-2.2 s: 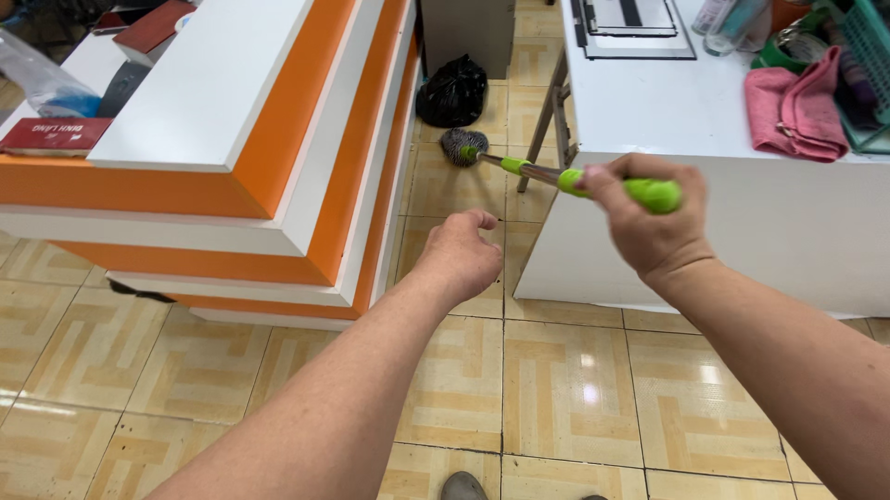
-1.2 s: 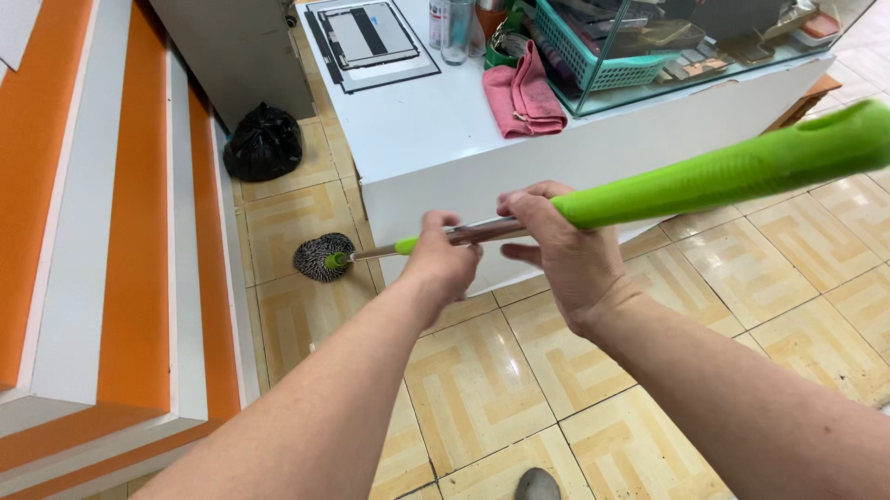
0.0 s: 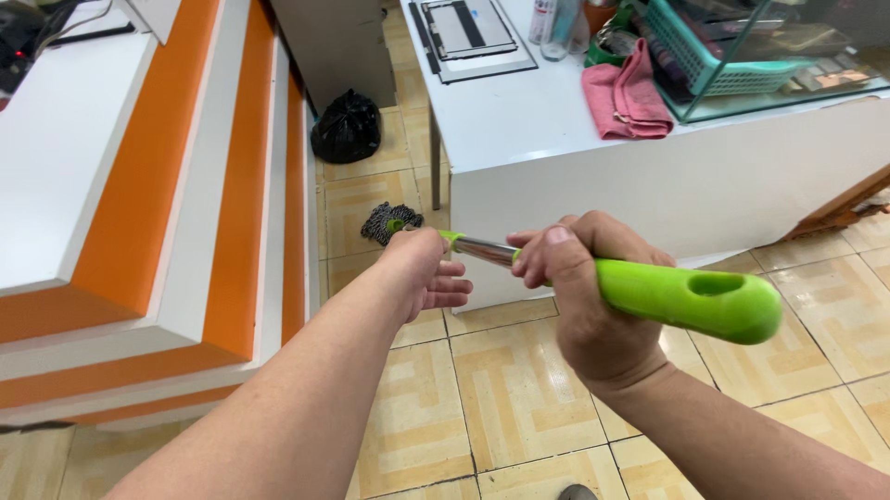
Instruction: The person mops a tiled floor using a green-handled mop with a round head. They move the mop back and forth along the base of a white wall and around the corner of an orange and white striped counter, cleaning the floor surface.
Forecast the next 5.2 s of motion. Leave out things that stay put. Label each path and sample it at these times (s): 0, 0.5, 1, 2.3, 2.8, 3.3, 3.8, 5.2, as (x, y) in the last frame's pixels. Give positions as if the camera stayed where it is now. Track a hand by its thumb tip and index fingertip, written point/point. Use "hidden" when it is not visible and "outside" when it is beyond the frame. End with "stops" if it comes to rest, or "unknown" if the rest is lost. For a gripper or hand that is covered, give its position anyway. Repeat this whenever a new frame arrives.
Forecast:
green-handled mop with round head: (464, 244) (415, 195) (450, 216) (392, 224) (394, 190) (423, 215) (392, 224) (391, 238)
left hand: (441, 239)/(452, 247) (406, 252)/(413, 257) (400, 252)/(410, 253) (369, 258)/(376, 262) (349, 288)/(354, 289) (391, 269)/(394, 270) (371, 280)/(378, 278) (351, 285)/(354, 283)
right hand: (564, 220)/(545, 262) (441, 218)/(447, 213) (632, 112)/(628, 169) (471, 172)/(482, 210) (428, 198)/(433, 203) (563, 94)/(585, 164) (437, 244)/(440, 251) (437, 247)/(442, 257)

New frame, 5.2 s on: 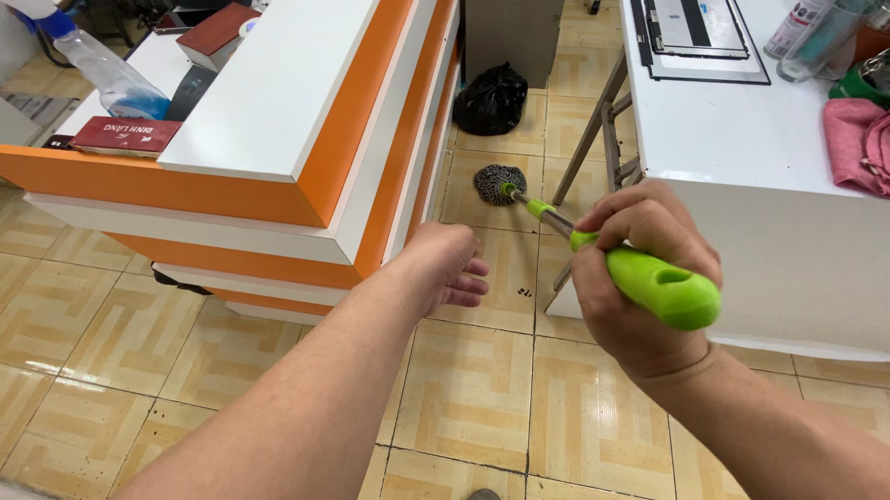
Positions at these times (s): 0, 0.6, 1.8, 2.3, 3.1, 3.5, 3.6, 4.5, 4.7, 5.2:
green-handled mop with round head: (548, 217) (571, 185) (621, 181) (694, 219) outside outside outside outside outside outside
left hand: (469, 247)/(467, 246) (461, 252)/(461, 247) (526, 276)/(514, 272) (672, 257)/(655, 178) outside outside outside outside outside (799, 470)/(720, 442)
right hand: (593, 239)/(600, 252) (601, 228)/(605, 226) (651, 178)/(642, 180) (764, 200)/(754, 212) outside outside outside outside outside outside

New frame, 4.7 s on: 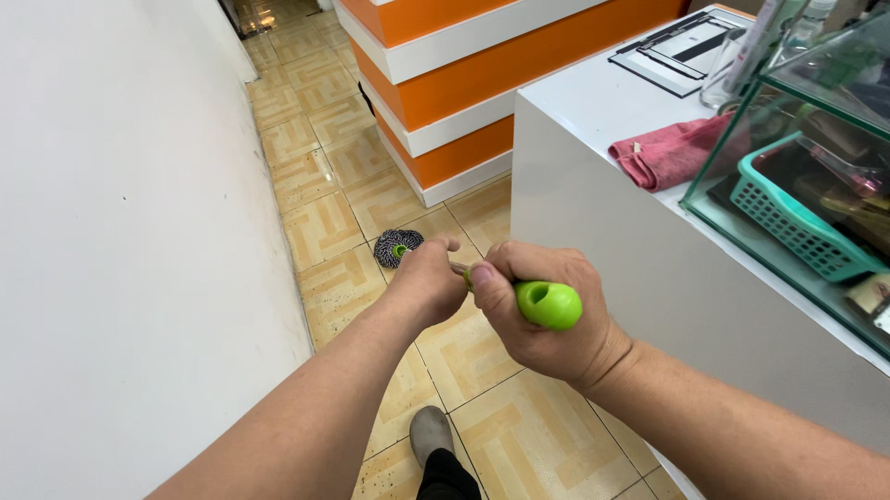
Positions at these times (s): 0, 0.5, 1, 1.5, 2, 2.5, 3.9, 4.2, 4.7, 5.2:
green-handled mop with round head: (458, 268) (373, 167) (355, 111) (370, 123) (428, 148) (391, 139) (346, 66) (345, 70) (379, 61) (372, 65)
left hand: (467, 281)/(450, 246) (391, 212)/(388, 195) (333, 166)/(340, 153) (353, 186)/(358, 175) (408, 213)/(408, 203) (370, 191)/(373, 185) (323, 142)/(328, 140) (305, 147)/(311, 146) (357, 131)/(363, 131) (351, 133)/(356, 135)
right hand: (477, 270)/(490, 292) (387, 179)/(398, 186) (379, 131)/(385, 133) (394, 145)/(401, 145) (472, 148)/(495, 168) (429, 149)/(443, 158) (396, 37)/(403, 58) (370, 71)/(379, 79) outside/(459, 6) (447, 2)/(448, 12)

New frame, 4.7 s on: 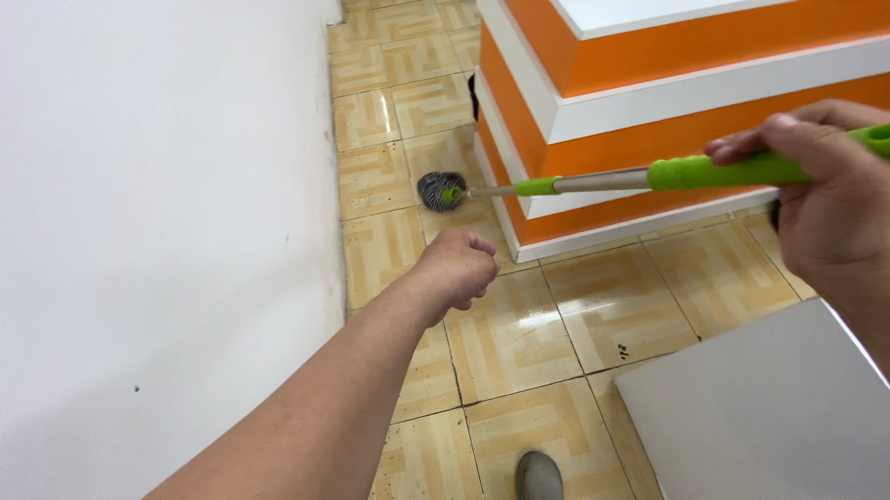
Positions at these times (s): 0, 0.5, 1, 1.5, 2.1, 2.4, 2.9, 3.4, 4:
green-handled mop with round head: (563, 185) (547, 182) (461, 175) (569, 214) (436, 166) (438, 189) (430, 218) (402, 200) (406, 263)
left hand: (491, 269)/(493, 254) (479, 268)/(481, 256) (435, 274)/(438, 264) (489, 271)/(489, 258) (419, 288)/(418, 273) (426, 283)/(426, 269) (410, 273)/(400, 254) (386, 279)/(379, 258) (375, 301)/(385, 281)
right hand: (788, 127)/(772, 152) (740, 130)/(739, 154) (494, 208)/(499, 190) outside/(866, 177) (479, 188)/(484, 181) (504, 194)/(500, 199) (534, 197)/(533, 225) (444, 212)/(451, 214) (504, 269)/(489, 269)

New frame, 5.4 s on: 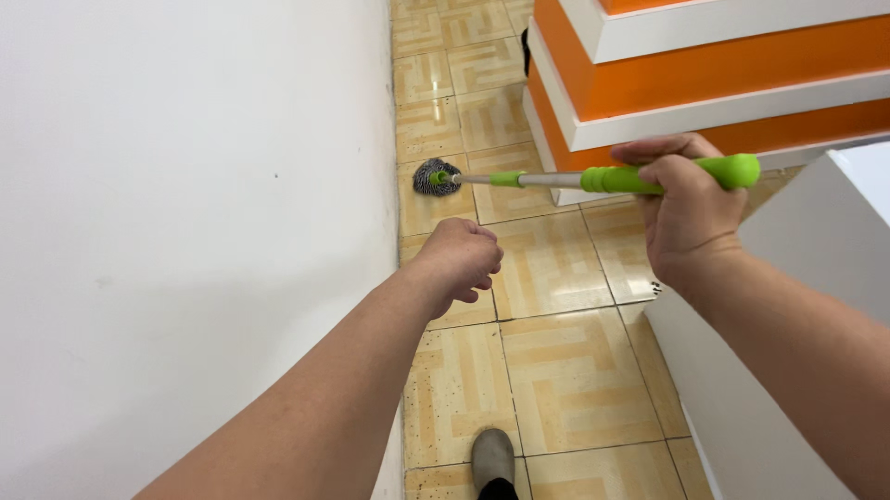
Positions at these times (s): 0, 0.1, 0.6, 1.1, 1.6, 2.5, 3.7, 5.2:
green-handled mop with round head: (526, 179) (498, 169) (468, 170) (609, 394) outside outside (484, 144) (704, 267)
left hand: (494, 257)/(495, 253) (476, 253)/(478, 249) (455, 252)/(460, 250) (571, 382)/(567, 368) (561, 490)/(553, 467) (629, 484)/(616, 460) (451, 203)/(457, 208) (619, 256)/(617, 249)
right hand: (647, 170)/(642, 158) (590, 154)/(580, 150) (529, 171)/(530, 170) (870, 414)/(817, 408) outside outside (494, 189)/(512, 185) (827, 315)/(826, 321)

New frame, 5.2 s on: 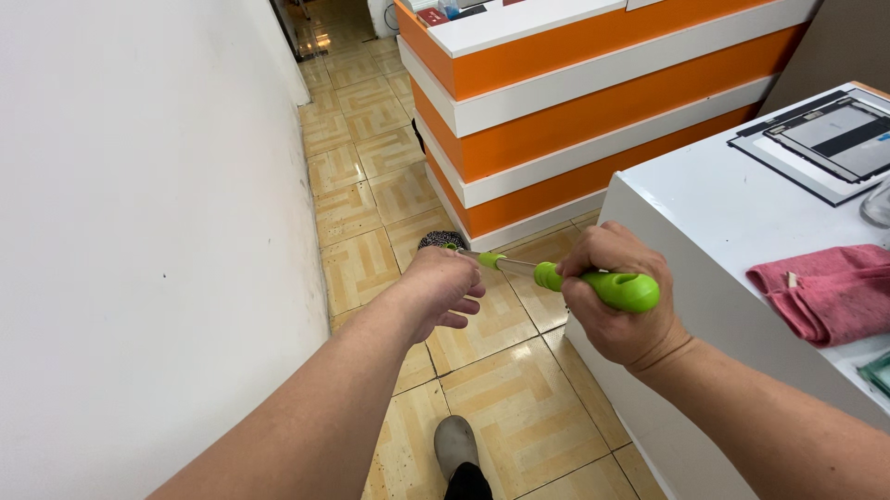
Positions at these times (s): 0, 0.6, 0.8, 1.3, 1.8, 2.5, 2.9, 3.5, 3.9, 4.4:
green-handled mop with round head: (505, 264) (427, 166) (417, 140) (405, 106) (401, 112) (451, 140) (493, 156) (419, 158) (433, 133) (446, 152)
left hand: (473, 272)/(478, 268) (407, 184)/(414, 190) (391, 167)/(398, 175) (383, 163)/(391, 173) (383, 176)/(390, 183) (433, 190)/(439, 199) (458, 198)/(463, 203) (409, 193)/(414, 202) (423, 195)/(428, 202) (444, 183)/(451, 182)
right hand: (578, 278)/(578, 282) (465, 185)/(468, 181) (447, 156)/(452, 155) (461, 84)/(454, 90) (447, 97)/(440, 101) (530, 118)/(522, 120) (632, 102)/(621, 103) (442, 175)/(447, 176) (497, 64)/(507, 88) (518, 102)/(514, 127)

